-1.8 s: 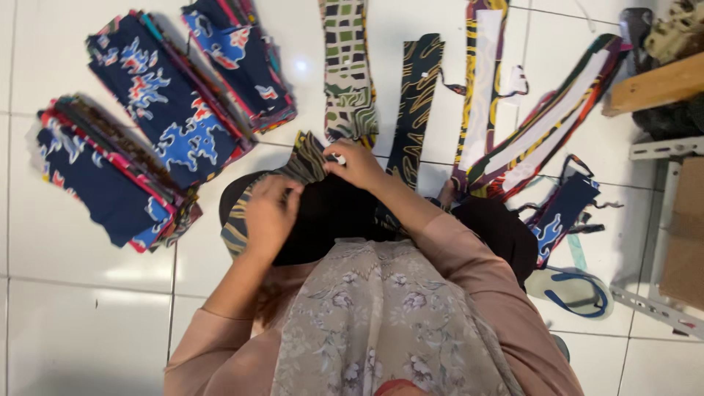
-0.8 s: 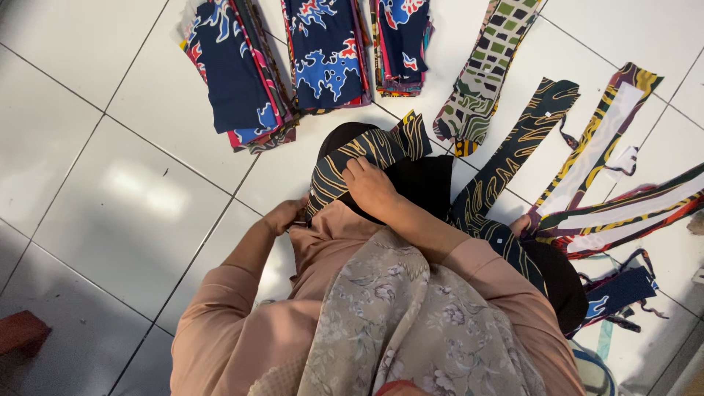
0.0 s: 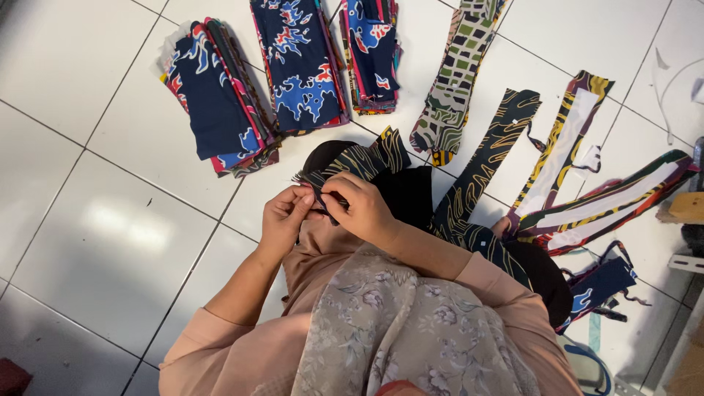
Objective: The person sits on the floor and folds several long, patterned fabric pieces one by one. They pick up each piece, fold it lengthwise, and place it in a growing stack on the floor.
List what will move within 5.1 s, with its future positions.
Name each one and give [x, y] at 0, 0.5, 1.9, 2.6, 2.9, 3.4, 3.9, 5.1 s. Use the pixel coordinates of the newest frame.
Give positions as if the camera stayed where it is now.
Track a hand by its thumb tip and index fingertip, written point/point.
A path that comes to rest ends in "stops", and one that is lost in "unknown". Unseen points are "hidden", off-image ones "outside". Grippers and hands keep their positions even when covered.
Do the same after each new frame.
dark fabric strip with gold lines: [350, 165] [353, 163] [368, 168] [498, 197] [480, 213] [440, 211] [460, 205] [464, 187]
dark fabric strip with gold lines: [493, 251] [493, 251] [493, 251] [493, 251] [493, 251] [492, 279] [511, 275] [555, 300]
bundle of fabric strips with purple and yellow print: [493, 254] [493, 254] [493, 254] [493, 254] [493, 254] [490, 285] [509, 282] [544, 302]
left hand: [310, 197]/[317, 195] [313, 198]/[317, 196] [312, 167]/[340, 189] [443, 165]/[445, 151] [443, 221]/[447, 208] [397, 219]/[399, 211] [424, 213]/[433, 202] [497, 225]/[498, 221]
right hand: [324, 196]/[326, 189] [328, 194]/[328, 191] [358, 224]/[358, 220] [459, 258]/[463, 254] [492, 219]/[494, 210] [481, 238]/[487, 232] [505, 221]/[513, 223] [505, 227]/[512, 224]

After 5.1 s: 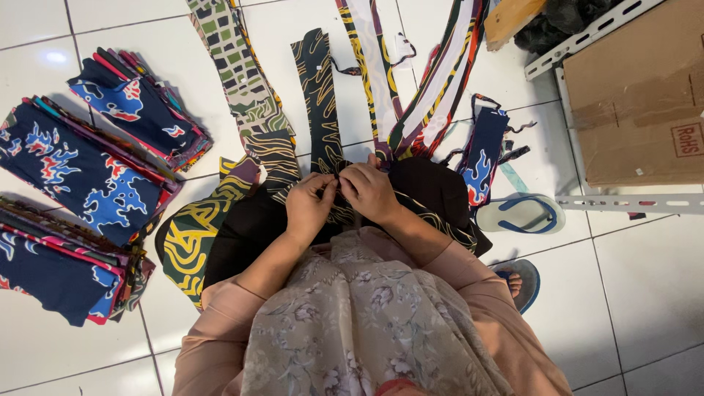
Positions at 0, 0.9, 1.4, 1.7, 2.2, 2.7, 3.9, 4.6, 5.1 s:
dark fabric strip with gold lines: [280, 176] [280, 176] [280, 176] [281, 176] [278, 176] [279, 171] [9, 65] [89, 143] [217, 227]
dark fabric strip with gold lines: [416, 209] [415, 209] [415, 211] [422, 217] [412, 212] [419, 217] [579, 122] [348, 233] hidden
bundle of fabric strips with purple and yellow print: [416, 212] [415, 213] [415, 214] [419, 220] [412, 215] [412, 221] [428, 285] stops
left hand: [335, 183]/[334, 179] [334, 179]/[332, 179] [333, 182]/[332, 180] [300, 186]/[295, 187] [333, 183]/[331, 179] [318, 182]/[316, 178] unknown
right hand: [343, 178]/[344, 173] [344, 177]/[346, 175] [347, 177]/[346, 181] [352, 177]/[351, 180] [345, 182]/[349, 184] [368, 173]/[368, 172] unknown

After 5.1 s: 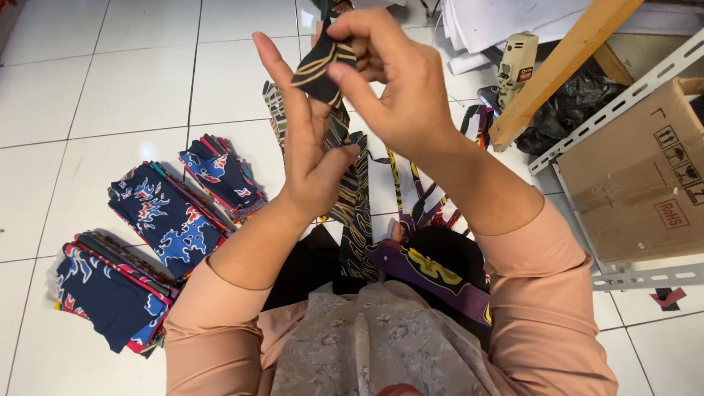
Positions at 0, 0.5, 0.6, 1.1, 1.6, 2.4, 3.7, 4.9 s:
dark fabric strip with gold lines: [339, 154] [381, 186] [379, 183] [300, 213] [316, 215] [357, 183] [369, 197] [358, 212]
dark fabric strip with gold lines: [350, 137] [395, 126] [387, 128] [394, 144] [319, 199] [362, 153] [374, 168] [357, 207]
left hand: [349, 150]/[258, 51] [366, 196]/[369, 189] [352, 189]/[355, 190] [290, 191]/[296, 186] [304, 184]/[310, 169] [353, 197]/[343, 179] [363, 228]/[366, 218] [356, 231]/[355, 225]
right hand: [337, 61]/[337, 30] [410, 34]/[410, 39] [412, 61]/[407, 59] [444, 82]/[427, 78] [342, 167]/[328, 166] [372, 56]/[376, 48] unknown

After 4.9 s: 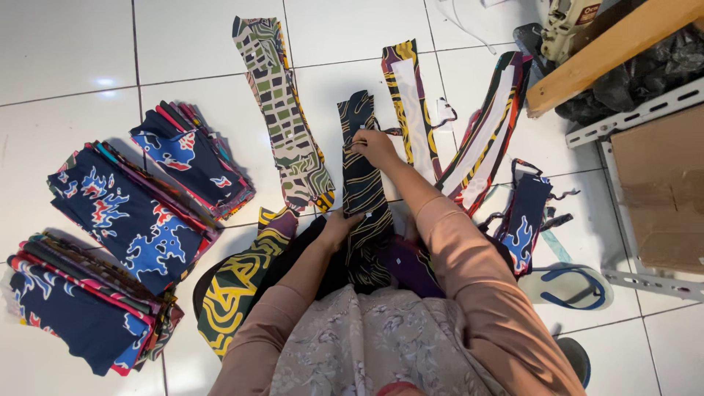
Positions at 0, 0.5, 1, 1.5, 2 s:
dark fabric strip with gold lines: [365, 200] [361, 185] [331, 125] [285, 123] [281, 125]
dark fabric strip with gold lines: [364, 196] [361, 181] [329, 120] [283, 119] [280, 120]
dark fabric strip with gold lines: [361, 185] [360, 179] [331, 130] [288, 129] [284, 130]
left hand: [362, 216]/[360, 207] [358, 216]/[344, 208] [341, 195]/[342, 193] [299, 185]/[284, 179] [288, 183]/[259, 175]
right hand: [352, 149]/[355, 144] [358, 148]/[372, 127] [321, 91]/[320, 75] [286, 105]/[296, 80] [370, 122]/[378, 116]

